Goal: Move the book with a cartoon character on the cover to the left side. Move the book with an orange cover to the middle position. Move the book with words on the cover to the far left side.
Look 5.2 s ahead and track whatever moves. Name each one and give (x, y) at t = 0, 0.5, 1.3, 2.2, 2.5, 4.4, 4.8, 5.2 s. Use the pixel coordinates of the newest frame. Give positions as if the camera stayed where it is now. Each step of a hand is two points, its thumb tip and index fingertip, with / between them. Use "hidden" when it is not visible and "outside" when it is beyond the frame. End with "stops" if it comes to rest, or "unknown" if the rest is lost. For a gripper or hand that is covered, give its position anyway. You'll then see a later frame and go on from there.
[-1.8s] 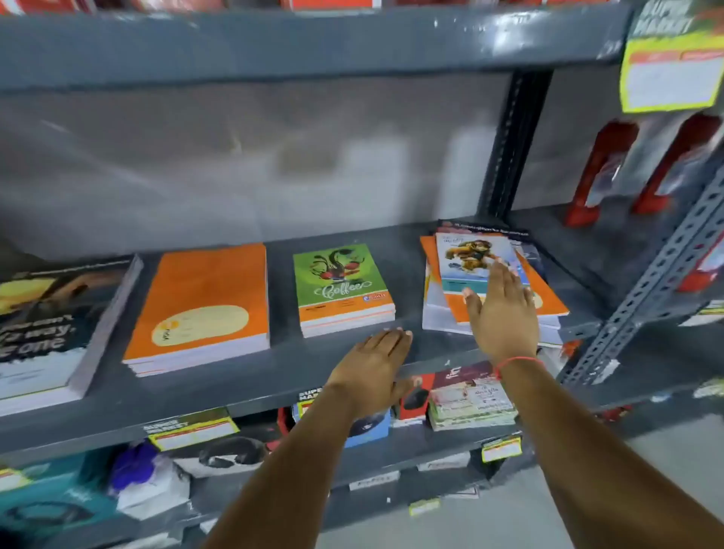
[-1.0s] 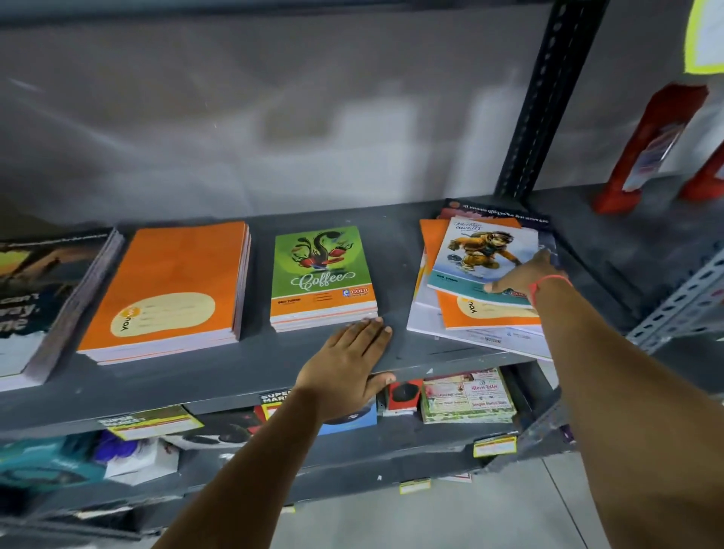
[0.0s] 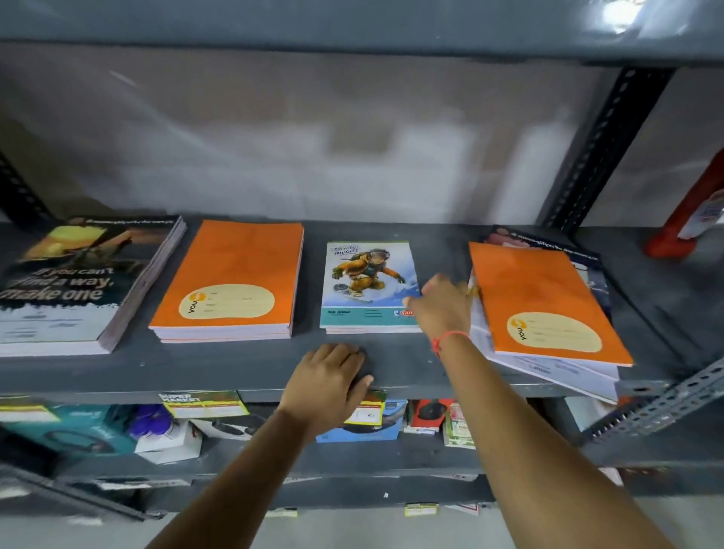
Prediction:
orange notebook: (543, 301) (540, 298) (373, 248) (233, 285) stops
"Present is a gift" notebook: (543, 360) (543, 360) (543, 360) (543, 360) (543, 360) (286, 225) (120, 250) (94, 280)
left hand: (367, 379)/(356, 379) (518, 337)/(511, 344) (321, 290)/(319, 275) (194, 287)/(184, 273) (420, 291)/(424, 295) (186, 273)/(171, 261) outside outside
right hand: (409, 295)/(423, 294) (588, 344)/(611, 340) (423, 273)/(435, 270) (299, 277)/(319, 272) (479, 279)/(485, 279) (320, 273)/(328, 267) (113, 293)/(105, 283) (62, 332)/(80, 318)

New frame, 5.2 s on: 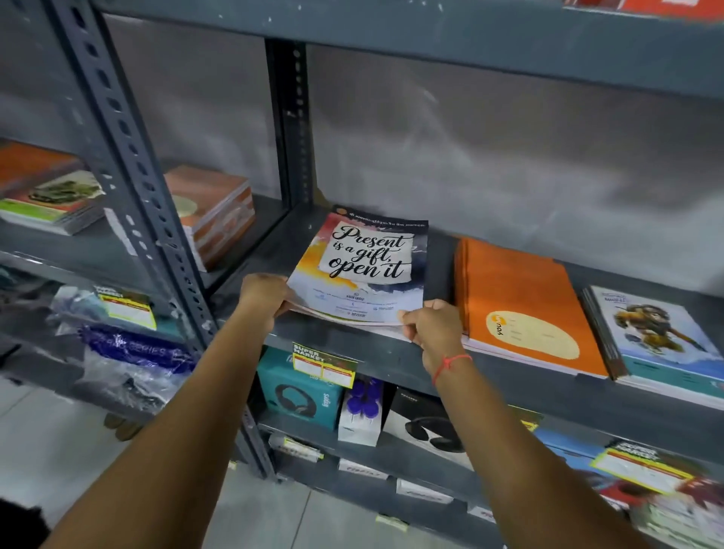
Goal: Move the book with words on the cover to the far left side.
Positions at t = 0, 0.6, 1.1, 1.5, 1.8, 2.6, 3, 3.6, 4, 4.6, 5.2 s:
"Present is a gift" notebook: outside outside outside outside outside (722, 314) (487, 248) (368, 269) (366, 273) (365, 269) (367, 265)
left hand: (292, 302)/(290, 290) (340, 273)/(344, 279) outside outside outside outside/(718, 337) (426, 282)/(439, 271) (295, 295)/(299, 285) (290, 297)/(287, 282) (286, 315)/(287, 291) (289, 306)/(285, 285)
right hand: (397, 314)/(411, 306) (443, 303)/(461, 299) outside outside outside outside (584, 325)/(604, 326) (413, 324)/(420, 324) (428, 311)/(432, 305) (396, 341)/(414, 311) (402, 336)/(418, 308)

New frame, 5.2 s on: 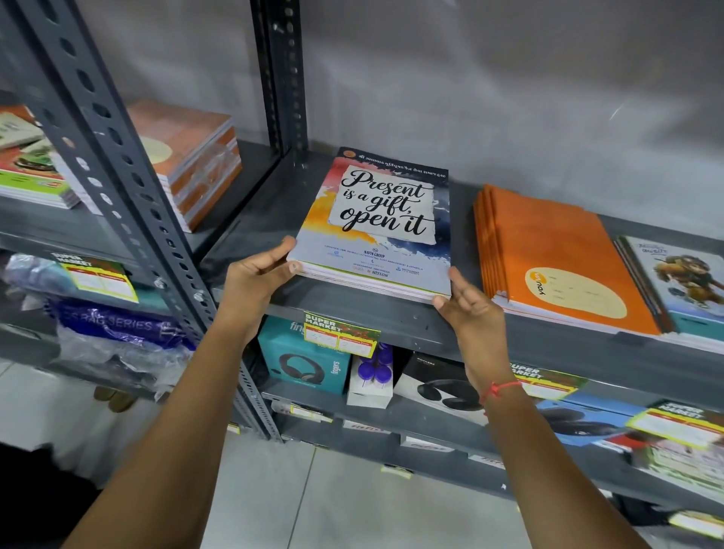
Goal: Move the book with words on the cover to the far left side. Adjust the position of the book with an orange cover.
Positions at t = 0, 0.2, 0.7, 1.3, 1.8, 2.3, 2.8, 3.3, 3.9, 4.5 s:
left hand: (296, 271)/(289, 246) (296, 267)/(290, 242) (299, 254)/(291, 236) (297, 255)/(290, 235) (422, 283)/(412, 251) (531, 288)/(508, 266) (523, 299)/(506, 274) (512, 289)/(496, 271) (519, 295)/(500, 274) (562, 306)/(528, 271)
right hand: (430, 300)/(446, 268) (430, 298)/(447, 265) (433, 288)/(447, 265) (436, 290)/(448, 265) (557, 305)/(561, 275) (640, 316)/(641, 296) (633, 327)/(638, 297) (632, 318)/(635, 298) (637, 324)/(639, 304) (690, 329)/(676, 302)

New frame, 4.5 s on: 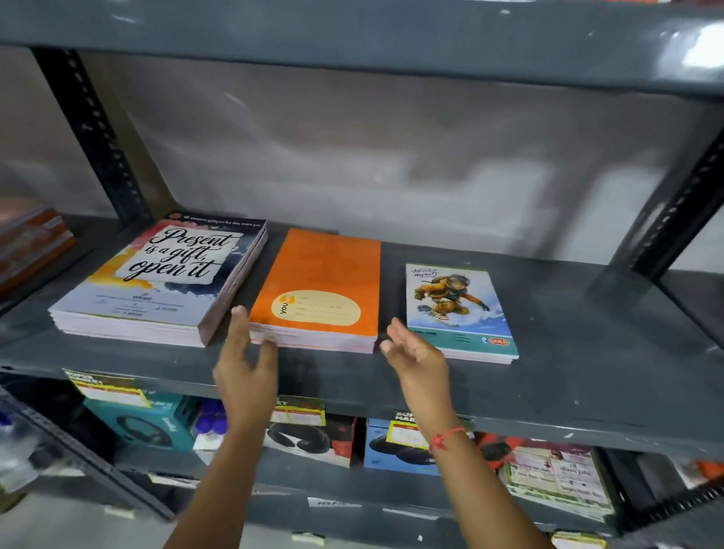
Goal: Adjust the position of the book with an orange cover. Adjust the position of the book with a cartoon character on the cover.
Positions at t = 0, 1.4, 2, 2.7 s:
left hand: (268, 333)/(241, 306) (413, 339)/(408, 326) stops
right hand: (384, 340)/(391, 317) (509, 352)/(510, 331) (508, 356)/(513, 331) (512, 361)/(519, 330)

